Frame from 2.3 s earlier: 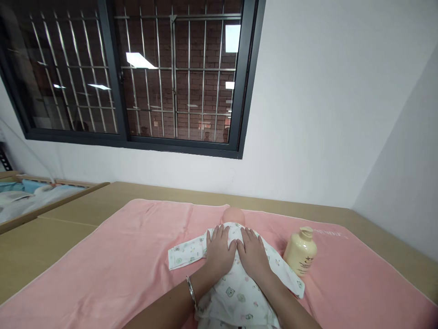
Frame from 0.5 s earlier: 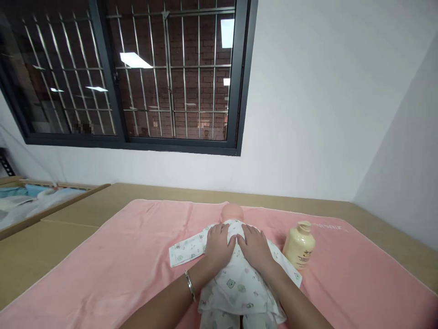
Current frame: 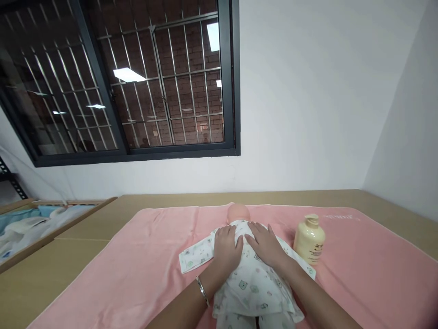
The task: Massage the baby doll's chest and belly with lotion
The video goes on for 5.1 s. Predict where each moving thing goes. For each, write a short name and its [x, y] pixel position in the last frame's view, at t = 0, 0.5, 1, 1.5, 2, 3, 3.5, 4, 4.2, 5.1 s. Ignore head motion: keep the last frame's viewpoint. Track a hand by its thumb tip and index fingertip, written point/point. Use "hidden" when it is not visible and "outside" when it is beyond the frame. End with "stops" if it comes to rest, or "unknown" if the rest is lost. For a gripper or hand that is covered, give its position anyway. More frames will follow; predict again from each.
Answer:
baby doll in white patterned pajamas: [248, 269] [250, 271] [248, 272] [249, 281] [246, 280] [248, 277] [248, 269] [249, 264] [246, 265] [248, 280]
right hand: [247, 234]/[247, 225] [247, 234]/[249, 222] [247, 234]/[249, 235] [245, 234]/[248, 227] [245, 234]/[248, 228] [245, 234]/[248, 231] [249, 233]/[246, 225] [250, 235]/[245, 223] [248, 239]/[245, 228] [245, 236]/[247, 224]

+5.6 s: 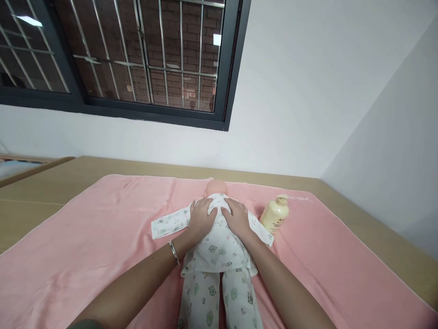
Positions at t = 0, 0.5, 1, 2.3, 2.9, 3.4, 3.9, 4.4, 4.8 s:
left hand: [214, 206]/[215, 200] [201, 207]/[197, 194] [201, 207]/[197, 193] [204, 208]/[204, 198] [196, 191]/[199, 192] [199, 199]/[205, 196] [215, 203]/[221, 202] [247, 199]/[253, 204] [257, 194]/[269, 200]
right hand: [224, 205]/[224, 199] [214, 212]/[213, 200] [212, 215]/[212, 200] [215, 211]/[214, 211] [227, 205]/[225, 208] [230, 207]/[228, 211] [298, 190]/[288, 183] [293, 196]/[282, 192] [282, 204]/[271, 195]

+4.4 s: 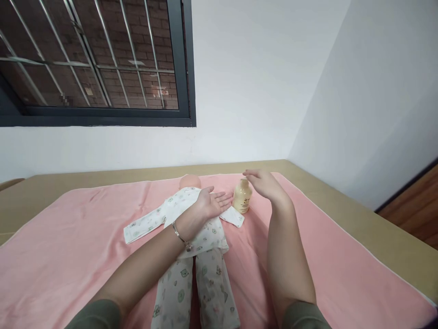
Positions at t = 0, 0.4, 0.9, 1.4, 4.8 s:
left hand: [215, 187]/[223, 191] [224, 180]/[236, 184] [219, 189]/[232, 195] [175, 186]/[191, 185] [202, 188]/[205, 175]
right hand: [248, 176]/[242, 174] [244, 184]/[236, 179] [245, 183]/[239, 184] [230, 172]/[227, 162] [197, 191]/[194, 179]

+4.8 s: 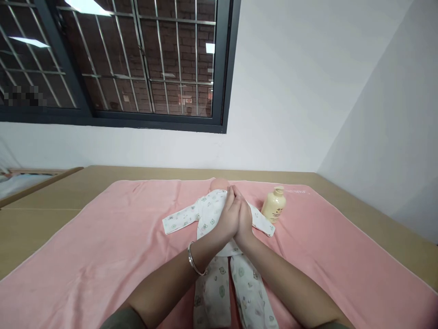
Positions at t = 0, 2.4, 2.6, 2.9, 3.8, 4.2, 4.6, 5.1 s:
baby doll in white patterned pajamas: [223, 236] [223, 236] [223, 236] [223, 236] [225, 230] [224, 230] [223, 228] [223, 226]
right hand: [238, 195]/[232, 183] [216, 205]/[223, 207] [213, 206]/[220, 205] [216, 204]/[217, 198] [220, 203]/[220, 196] [216, 209]/[216, 197] [220, 204]/[223, 195] [223, 202]/[226, 194]

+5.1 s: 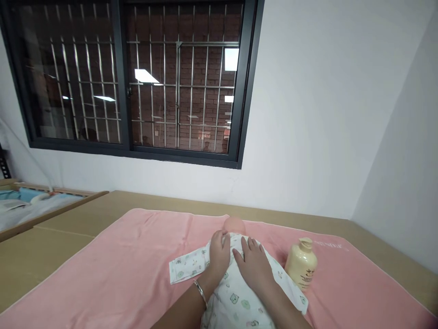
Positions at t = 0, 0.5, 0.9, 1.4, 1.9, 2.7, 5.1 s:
left hand: [227, 234]/[230, 232] [233, 244]/[236, 244] [232, 244]/[235, 243] [233, 245]/[234, 242] stops

